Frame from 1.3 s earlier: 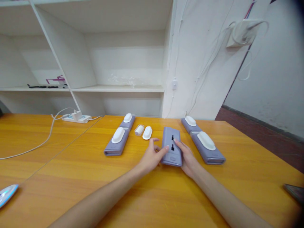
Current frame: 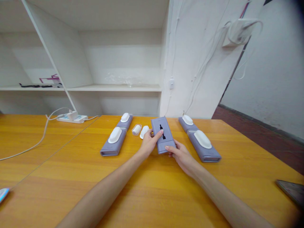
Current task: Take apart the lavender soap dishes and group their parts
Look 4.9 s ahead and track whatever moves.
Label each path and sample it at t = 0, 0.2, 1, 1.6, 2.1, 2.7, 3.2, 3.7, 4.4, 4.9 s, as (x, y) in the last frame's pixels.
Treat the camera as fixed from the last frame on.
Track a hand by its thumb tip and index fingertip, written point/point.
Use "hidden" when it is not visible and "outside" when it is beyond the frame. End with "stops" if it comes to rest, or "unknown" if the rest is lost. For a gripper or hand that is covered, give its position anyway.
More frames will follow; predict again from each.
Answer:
lavender soap dish body with keyhole slots: (162, 132) (155, 125) (152, 139) (156, 140) stops
lavender end cap: (167, 147) (160, 157) (172, 145) (174, 144) (174, 144) (172, 144) (170, 146) (168, 161) (170, 159) (172, 157)
metal coil spring: hidden (158, 145) (168, 131) (170, 129) (174, 128) (170, 129) (164, 136) (162, 150) (172, 151) (179, 151)
small lavender slotted plate: hidden hidden (165, 119) (169, 117) (173, 118) (169, 118) (152, 119) (158, 131) (154, 142) (143, 144)
left hand: (162, 130)/(161, 129) (155, 124)/(155, 126) (153, 135)/(151, 137) (155, 135)/(150, 137) (130, 90)/(131, 93) (133, 95)/(127, 94) (155, 123)/(154, 118) (161, 136)/(161, 130) (164, 128)/(162, 135) (149, 137)/(145, 132)
right hand: (166, 147)/(163, 139) (160, 159)/(160, 141) (171, 146)/(175, 140) (172, 145)/(177, 139) (173, 146)/(177, 140) (171, 147)/(174, 140) (171, 148)/(172, 138) (170, 155)/(162, 145) (167, 148)/(164, 146) (175, 132)/(175, 135)

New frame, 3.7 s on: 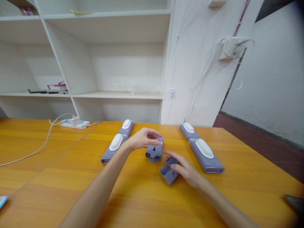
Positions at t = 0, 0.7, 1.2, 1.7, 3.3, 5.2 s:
lavender end cap: (170, 171) (172, 168) (174, 167) (163, 185) (142, 171) (143, 155)
metal coil spring: (164, 158) (173, 160) (180, 161) (191, 147) (168, 157) (168, 157)
small lavender slotted plate: (160, 139) (155, 150) (144, 151) (135, 152) stops
left hand: (163, 145)/(163, 138) (166, 136)/(164, 143) (151, 145)/(146, 139) (171, 198)/(162, 168) (159, 149)/(158, 152) (149, 170)/(152, 161)
right hand: (171, 164)/(164, 153) (168, 156)/(165, 154) (177, 141)/(177, 143) (193, 132)/(188, 136) (176, 155)/(177, 161) (173, 155)/(171, 156)

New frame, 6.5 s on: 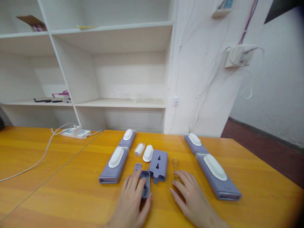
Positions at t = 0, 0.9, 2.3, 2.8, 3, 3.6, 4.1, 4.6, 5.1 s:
lavender soap dish body with keyhole slots: (158, 165) (161, 162) (168, 141) (168, 141) (166, 139) (164, 139) stops
lavender end cap: (145, 184) (134, 185) stops
metal coil spring: (176, 172) (179, 171) stops
white oval brush: (148, 153) (148, 153) (148, 153) (148, 153) (148, 153) (148, 153) (150, 155) (152, 151) (155, 154)
left hand: (147, 193)/(149, 181) (161, 175)/(163, 163) (173, 148)/(168, 144) (171, 146)/(167, 143) (169, 145)/(166, 142) (162, 145)/(157, 140) (153, 154)/(153, 146) (151, 155)/(154, 146) (157, 153)/(157, 143)

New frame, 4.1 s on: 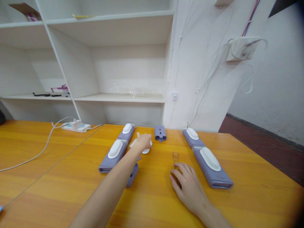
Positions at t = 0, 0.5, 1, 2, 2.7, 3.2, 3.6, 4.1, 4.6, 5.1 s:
lavender end cap: (133, 175) (133, 175) (133, 175) (133, 175) (133, 175) (133, 175) (133, 175) (133, 175) (143, 153) (162, 131)
white roller with clear cover: (133, 144) (133, 144) (137, 140) (142, 135) (163, 131) (161, 127) (160, 125) stops
left hand: (151, 147)/(151, 139) (149, 148)/(152, 139) (154, 146)/(155, 137) (140, 138)/(141, 130) (159, 133)/(161, 129) (159, 128)/(161, 126) (158, 126)/(160, 126) (154, 139)/(153, 134) (144, 159)/(146, 149) (161, 134)/(164, 130)

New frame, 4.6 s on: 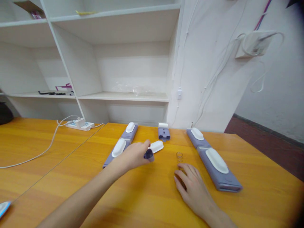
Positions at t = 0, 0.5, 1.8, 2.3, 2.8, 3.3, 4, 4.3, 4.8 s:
lavender end cap: (148, 154) (166, 131) stops
metal coil spring: (180, 162) (180, 162) (178, 141) (177, 140) (173, 139) stops
small lavender slotted plate: hidden hidden hidden hidden (141, 156) (165, 144) stops
white oval brush: (156, 147) (156, 147) (150, 133) (153, 133) (151, 132) (151, 132) (156, 132) stops
lavender soap dish with white brush: (219, 168) (219, 168) (219, 168) (219, 168) (219, 168) (219, 168) (219, 168) (219, 168) (198, 177)
left hand: (148, 159)/(150, 149) (165, 134)/(168, 130) (152, 136)/(151, 135) (153, 138)/(153, 133) (148, 168)/(147, 164) (168, 153)/(167, 149) (158, 137)/(157, 130) (158, 143)/(156, 137) (164, 194)/(159, 162)
right hand: (178, 178)/(175, 176) (179, 177)/(175, 175) (178, 153)/(173, 145) (179, 148)/(178, 140) (175, 143)/(174, 141) (176, 145)/(176, 140) (174, 147)/(173, 142) (186, 151)/(186, 142) (204, 190)/(195, 162)

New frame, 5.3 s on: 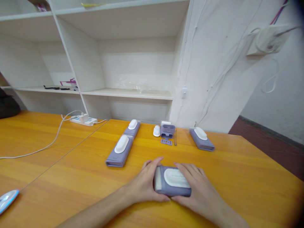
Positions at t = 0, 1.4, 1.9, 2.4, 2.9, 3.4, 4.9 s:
lavender soap dish with white brush: (175, 181) (188, 189) (187, 194) (190, 194) (189, 194) (193, 190) (192, 188)
translucent plastic cover: (158, 179) (144, 163) (144, 163) (144, 163) (144, 163) (144, 163) hidden
white roller: (159, 179) (169, 190) (167, 194) (169, 192) (169, 193) (170, 187) (142, 156)
left hand: (167, 205)/(162, 158) (184, 214)/(168, 182) (180, 222)/(166, 187) (181, 218)/(167, 185) (182, 220)/(168, 186) (184, 216)/(165, 183) (145, 156)/(143, 154)
right hand: (178, 196)/(174, 166) (191, 202)/(185, 171) (192, 211)/(184, 172) (195, 207)/(186, 173) (194, 208)/(186, 173) (195, 203)/(189, 171) (195, 201)/(190, 170)

